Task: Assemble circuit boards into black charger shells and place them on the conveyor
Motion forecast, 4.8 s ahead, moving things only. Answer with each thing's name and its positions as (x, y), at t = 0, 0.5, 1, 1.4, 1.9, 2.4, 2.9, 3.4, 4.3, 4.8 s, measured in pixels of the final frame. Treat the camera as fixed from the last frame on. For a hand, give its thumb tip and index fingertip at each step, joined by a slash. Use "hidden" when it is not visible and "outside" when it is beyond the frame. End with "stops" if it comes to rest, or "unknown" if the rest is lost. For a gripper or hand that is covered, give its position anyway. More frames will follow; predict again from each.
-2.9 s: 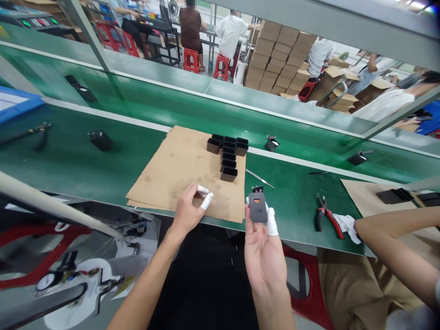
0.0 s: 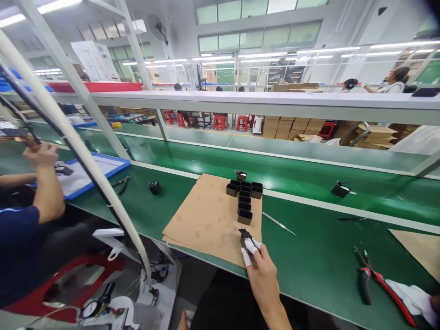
black charger with circuit board: (247, 242) (241, 232) (232, 214) (239, 229) (239, 232) (236, 228) (253, 219) (288, 185) (247, 165) (247, 165)
right hand: (249, 253)/(244, 244) (246, 252)/(241, 241) (246, 239)/(241, 229) (242, 243)/(240, 238) (241, 243)/(242, 234) (245, 239)/(252, 233) (271, 235)/(262, 231) (292, 187)/(298, 191) (301, 248)/(315, 275) (308, 252)/(299, 261)

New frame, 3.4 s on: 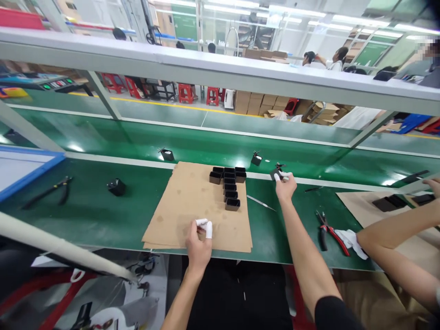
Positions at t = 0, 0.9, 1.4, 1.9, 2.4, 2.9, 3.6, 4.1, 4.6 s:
black charger with circuit board: (276, 173) (236, 156) stops
black charger with circuit board: (256, 159) (256, 159) (256, 159) (256, 159) (220, 145) (200, 187) (204, 222) (178, 175) (188, 142)
left hand: (208, 224)/(206, 224) (208, 231)/(206, 244) (206, 236)/(206, 246) (202, 168)/(199, 172) (222, 156)/(215, 150) (204, 197)/(196, 183) (211, 231)/(208, 210) (197, 182)/(188, 175) (193, 149)/(183, 146)
right hand: (275, 172)/(279, 175) (290, 230)/(300, 249) (296, 233)/(286, 239) (281, 224)/(279, 231) (286, 215)/(278, 226) (276, 219)/(272, 218) (231, 220)/(231, 219) (235, 214)/(235, 219) (238, 208)/(237, 215)

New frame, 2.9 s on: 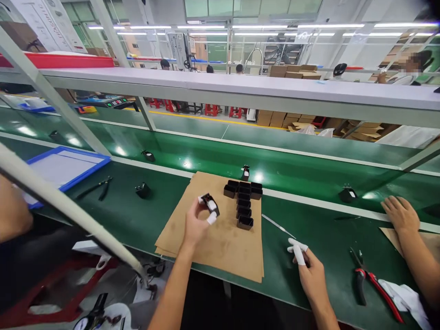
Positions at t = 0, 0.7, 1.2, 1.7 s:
black charger with circuit board: (210, 205) (213, 239) (192, 189) (207, 156)
left hand: (217, 211)/(211, 195) (220, 248)/(220, 225) (211, 194)/(204, 186) (212, 160)/(203, 158)
right hand: (295, 249)/(291, 246) (242, 241)/(242, 239) (247, 235)/(247, 240) (251, 228)/(249, 235)

